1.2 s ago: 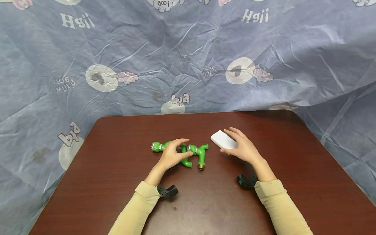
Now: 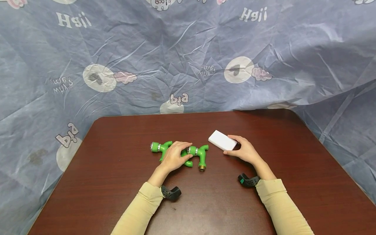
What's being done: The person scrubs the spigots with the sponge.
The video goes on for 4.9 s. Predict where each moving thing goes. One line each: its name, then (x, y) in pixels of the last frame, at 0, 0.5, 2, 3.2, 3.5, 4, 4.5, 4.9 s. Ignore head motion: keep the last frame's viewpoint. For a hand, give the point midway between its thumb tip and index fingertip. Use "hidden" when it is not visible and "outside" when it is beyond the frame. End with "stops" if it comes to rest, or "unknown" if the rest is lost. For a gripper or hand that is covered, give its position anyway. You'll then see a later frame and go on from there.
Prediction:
white rectangular sponge: (223, 141) (223, 140) (201, 135) (205, 129) (203, 133) (209, 132) (208, 136) (201, 136)
green spigot with chrome cap: (199, 152) (198, 150) (197, 145) (197, 140) (196, 142) (194, 138) (190, 138) (194, 144)
left hand: (196, 150) (194, 148) (189, 138) (190, 139) (188, 138) (187, 137) (188, 137) (190, 139)
right hand: (231, 144) (231, 142) (212, 141) (215, 134) (214, 137) (220, 138) (219, 141) (213, 142)

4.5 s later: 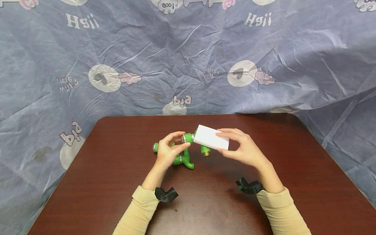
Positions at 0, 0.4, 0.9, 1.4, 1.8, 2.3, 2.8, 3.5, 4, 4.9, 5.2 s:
white rectangular sponge: (211, 138) (205, 137) (206, 138) (206, 138) (208, 137) (199, 140) (201, 141) (208, 134) (209, 134) (211, 132) (209, 135)
green spigot with chrome cap: (193, 140) (197, 146) (197, 147) (191, 147) (188, 147) (187, 155) (187, 155) (190, 148) (194, 149) (193, 146) (190, 147)
left hand: (191, 139) (193, 140) (192, 138) (191, 138) (192, 139) (195, 142) (195, 143) (194, 142) (197, 144) (194, 142) (191, 138)
right hand: (222, 143) (216, 143) (216, 144) (216, 144) (217, 143) (210, 146) (211, 147) (218, 141) (217, 139) (220, 138) (219, 141)

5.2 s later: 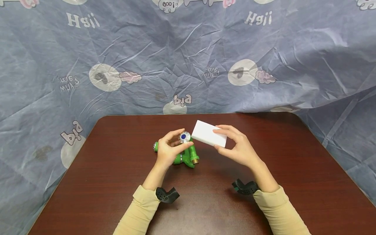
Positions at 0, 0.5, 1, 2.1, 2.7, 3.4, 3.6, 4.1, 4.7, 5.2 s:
green spigot with chrome cap: (190, 146) (192, 143) (195, 140) (191, 140) (195, 146) (196, 140) (195, 142) (192, 134) (189, 139) (186, 138)
left hand: (191, 137) (191, 138) (192, 141) (194, 140) (198, 143) (198, 143) (198, 142) (192, 136) (190, 135) (189, 139)

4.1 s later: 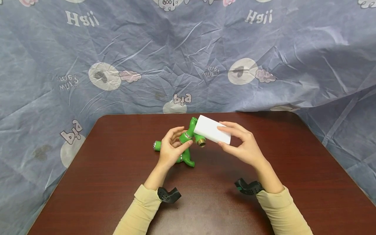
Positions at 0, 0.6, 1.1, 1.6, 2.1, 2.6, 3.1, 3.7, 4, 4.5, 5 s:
white rectangular sponge: (213, 131) (210, 135) (208, 137) (208, 135) (206, 135) (207, 133) (208, 132) (208, 134) (212, 130) (204, 134) (206, 132)
green spigot with chrome cap: (192, 133) (189, 138) (186, 137) (185, 137) (187, 141) (189, 140) (188, 138) (186, 134) (184, 131) (183, 138) (192, 140)
left hand: (192, 135) (190, 134) (189, 138) (190, 136) (193, 139) (194, 140) (192, 139) (185, 135) (184, 131) (191, 137) (196, 139)
right hand: (224, 137) (220, 141) (218, 143) (218, 140) (215, 140) (216, 139) (217, 138) (218, 139) (221, 136) (214, 141) (215, 139)

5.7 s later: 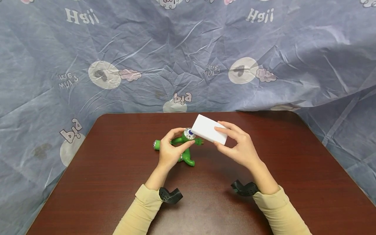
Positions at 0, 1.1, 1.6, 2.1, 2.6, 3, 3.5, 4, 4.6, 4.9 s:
green spigot with chrome cap: (189, 138) (187, 141) (185, 139) (165, 135) (149, 136) (144, 139) (136, 141) stops
left hand: (194, 136) (198, 139) (192, 133) (165, 124) (144, 126) (139, 132) (130, 134) (126, 137) (143, 130) (154, 135)

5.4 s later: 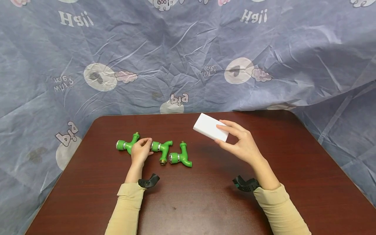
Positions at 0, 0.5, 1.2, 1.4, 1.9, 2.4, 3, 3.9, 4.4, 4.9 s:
white rectangular sponge: (211, 128) (211, 128) (211, 128) (211, 128) (204, 132) (198, 137) (204, 131) (203, 132) (205, 129) (205, 129)
green spigot with chrome cap: (163, 148) (163, 148) (162, 147) (162, 143) (181, 141) (195, 149) (193, 143) (190, 143) stops
left hand: (155, 138) (159, 140) (158, 143) (158, 140) (175, 139) (187, 142) (187, 141) (187, 139) (188, 141) (190, 142)
right hand: (221, 135) (221, 135) (221, 135) (221, 135) (215, 139) (209, 144) (214, 138) (213, 138) (214, 135) (214, 135)

